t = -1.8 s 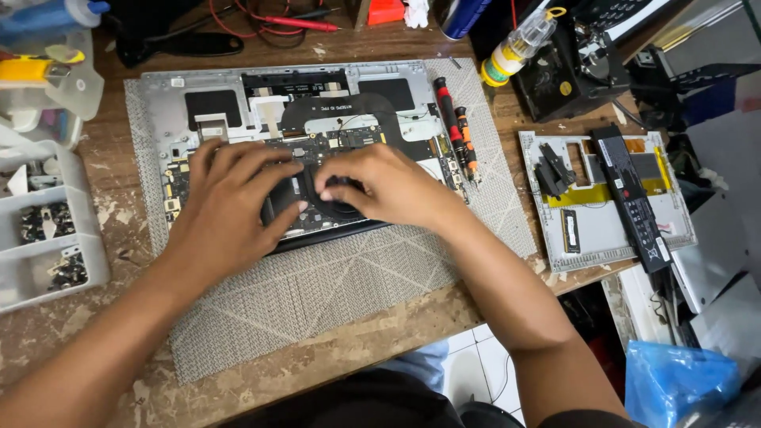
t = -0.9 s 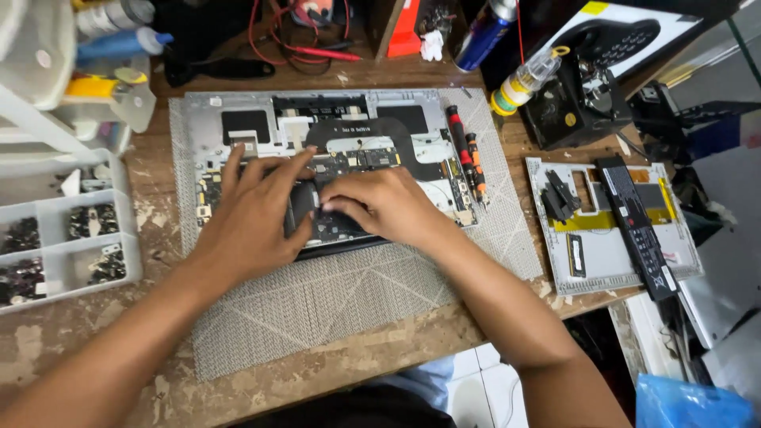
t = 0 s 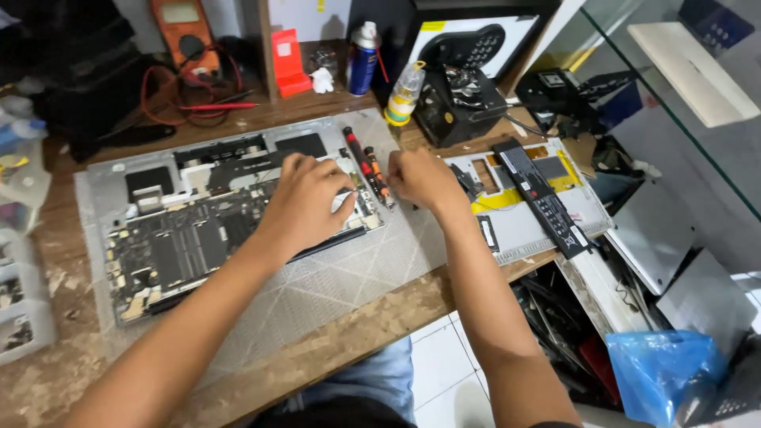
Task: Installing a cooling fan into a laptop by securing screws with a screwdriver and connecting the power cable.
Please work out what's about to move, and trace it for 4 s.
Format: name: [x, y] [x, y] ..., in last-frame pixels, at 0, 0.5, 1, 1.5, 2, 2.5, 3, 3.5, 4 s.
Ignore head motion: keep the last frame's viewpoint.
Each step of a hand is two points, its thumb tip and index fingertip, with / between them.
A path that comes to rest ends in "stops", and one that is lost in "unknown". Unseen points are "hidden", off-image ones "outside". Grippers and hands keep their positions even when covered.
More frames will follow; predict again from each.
orange and black screwdriver: [378, 175] [383, 173] [385, 144] [308, 139] [237, 165] [202, 175] [208, 179] [199, 169] [223, 164]
left hand: [352, 197]/[349, 193] [358, 196]/[366, 181] [359, 187]/[368, 169] [288, 201]/[290, 199] [200, 217]/[202, 214] [207, 223]/[207, 211] [202, 222]/[203, 206] [195, 163]/[191, 143] [214, 175]/[224, 152]
right hand: [392, 182]/[394, 180] [382, 192]/[381, 167] [388, 170]/[392, 123] [305, 171]/[307, 124] [234, 188]/[231, 159] [201, 195]/[200, 163] [198, 201]/[208, 189] [204, 198]/[209, 187] [217, 201]/[233, 190]

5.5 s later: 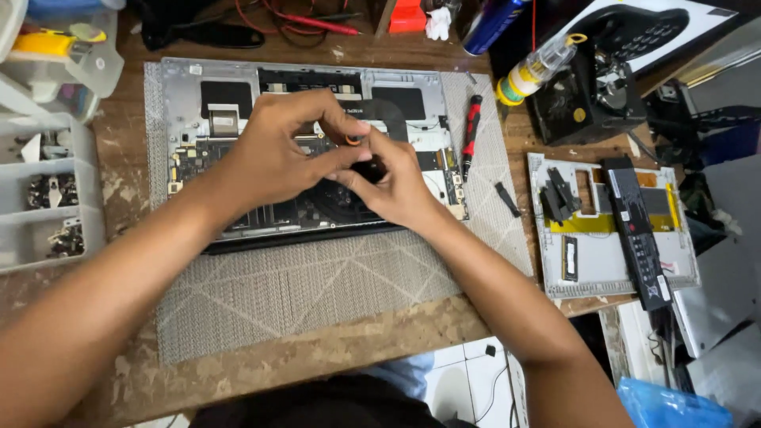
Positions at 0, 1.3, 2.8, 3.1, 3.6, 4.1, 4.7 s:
orange and black screwdriver: [352, 140] [364, 139] [254, 163] [253, 160] [256, 156] [261, 156] [263, 153]
left hand: [368, 156]/[359, 138] [197, 231]/[187, 220] [201, 236]/[171, 217] [208, 239]/[174, 221] [208, 234]/[175, 221] [190, 208]/[174, 209] [200, 209]/[178, 206]
right hand: [331, 173]/[350, 162] [342, 164]/[363, 127] [241, 197]/[256, 148] [237, 197]/[254, 145] [236, 197]/[253, 144] [241, 190]/[256, 142] [246, 190]/[261, 143]

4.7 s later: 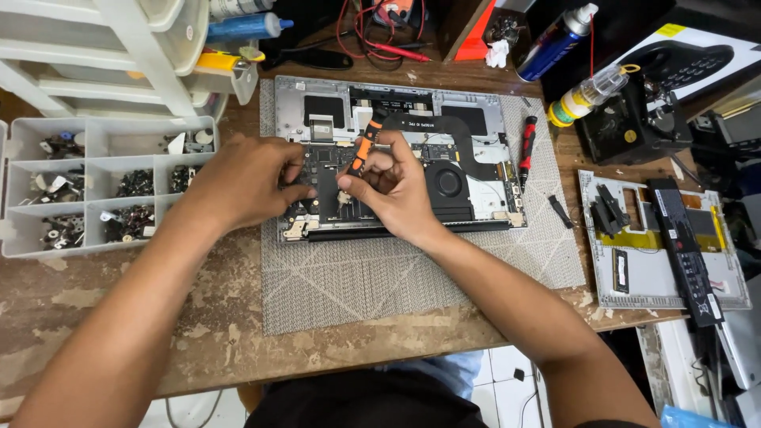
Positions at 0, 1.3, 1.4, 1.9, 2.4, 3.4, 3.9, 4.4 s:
orange and black screwdriver: [363, 152] [370, 149] [370, 149] [371, 150] [384, 168] [273, 168] [276, 194] [270, 183]
opened silver laptop: [396, 159] [396, 159] [396, 159] [396, 159] [403, 171] stops
left hand: [306, 197]/[290, 193] [303, 184]/[308, 180] [303, 187]/[308, 182] [308, 184]/[308, 183] [322, 195]/[322, 196] [280, 139]/[278, 115] [275, 162]/[266, 135] [267, 212]/[267, 207]
right hand: [346, 183]/[362, 144] [356, 166]/[364, 135] [355, 166]/[364, 134] [356, 169]/[363, 137] [371, 183]/[377, 152] [272, 200]/[273, 139] [318, 193]/[310, 172] [339, 196]/[328, 184]

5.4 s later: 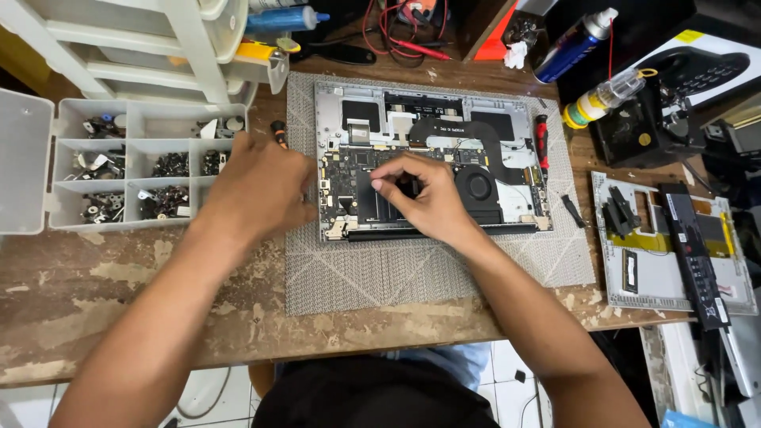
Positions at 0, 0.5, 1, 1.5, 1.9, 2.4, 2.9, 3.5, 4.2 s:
orange and black screwdriver: [282, 145] [347, 145] [402, 166] [421, 158] [423, 149] [429, 144] [430, 148] [428, 153] [449, 132]
left hand: [310, 220]/[297, 208] [340, 192]/[335, 185] [358, 193]/[375, 168] [371, 173]/[382, 166] [365, 159]/[363, 150] [359, 159]/[365, 151] [361, 161]/[369, 153] [361, 165]/[367, 158] [361, 175]/[361, 155]
right hand: [375, 185]/[370, 180] [376, 191]/[367, 177] [408, 165]/[400, 158] [412, 158]/[416, 158] [430, 148]/[427, 146] [437, 142]/[436, 138] [429, 147]/[428, 143] [419, 156]/[421, 143] [457, 128]/[453, 125]

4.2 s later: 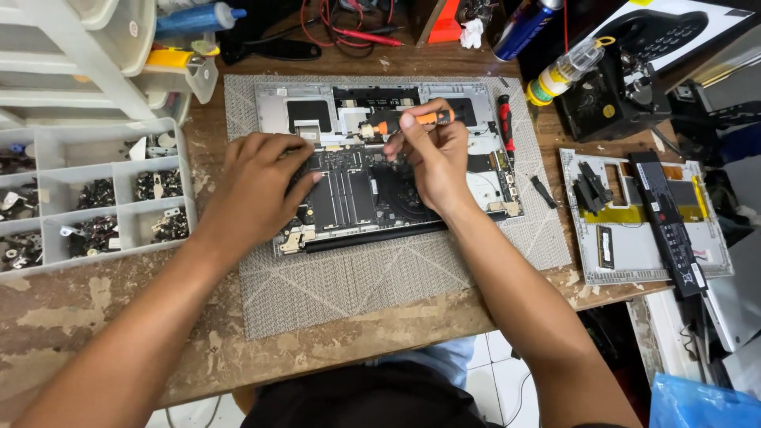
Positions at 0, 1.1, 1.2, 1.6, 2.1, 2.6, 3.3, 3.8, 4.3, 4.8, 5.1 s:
orange and black screwdriver: [402, 124] [447, 105] [449, 110] [440, 124] [449, 123] [480, 111] [504, 97] [518, 90] [539, 85] stops
left hand: [314, 179]/[313, 157] [313, 169]/[308, 147] [312, 170]/[307, 145] [313, 171]/[307, 146] [355, 156]/[363, 147] [364, 152]/[366, 149] [373, 150]/[382, 135] [411, 136]/[421, 128] [454, 166]/[465, 138] [457, 177]/[453, 145] [440, 163]/[452, 141]
right hand: [408, 120]/[405, 116] [452, 95]/[451, 97] [454, 103]/[452, 103] [439, 118]/[438, 116] [453, 114]/[452, 111] [484, 101]/[482, 101] [516, 86]/[514, 85] [530, 77]/[528, 78] [537, 71]/[542, 74] [533, 75]/[539, 81] [529, 77]/[536, 79]

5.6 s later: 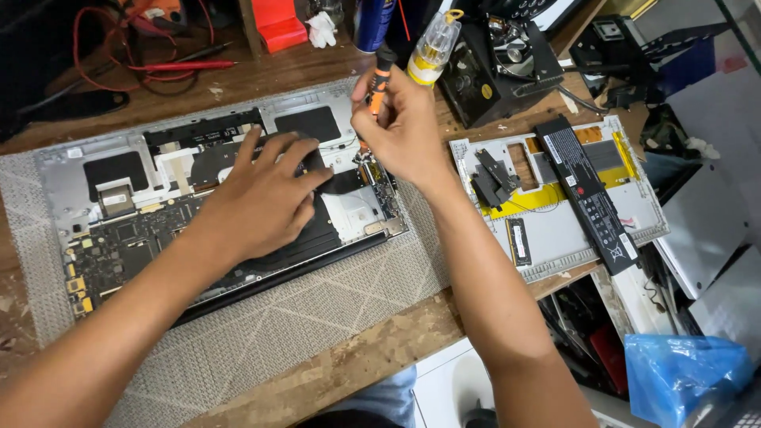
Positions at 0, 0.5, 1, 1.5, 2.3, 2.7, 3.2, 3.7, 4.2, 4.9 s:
orange and black screwdriver: [375, 105] [376, 109] [371, 110] [368, 113] [367, 122] [378, 132] [376, 132] [356, 145] stops
opened silver laptop: [220, 207] [220, 207] [220, 207] [220, 207] [220, 207] [219, 204] [213, 208] [178, 223] stops
left hand: [308, 204]/[328, 175] [334, 210]/[355, 180] [323, 228]/[339, 192] [342, 222]/[360, 184] [348, 225]/[369, 181] [348, 228]/[368, 181] [349, 230]/[363, 180] [299, 240]/[342, 225] stops
right hand: [357, 111]/[355, 104] [360, 117]/[357, 112] [353, 119]/[352, 119] [353, 120]/[352, 122] [366, 129]/[362, 127] [373, 140]/[385, 147] [366, 140]/[378, 152] [339, 150]/[354, 162] [345, 158]/[363, 168] [345, 154]/[369, 161]

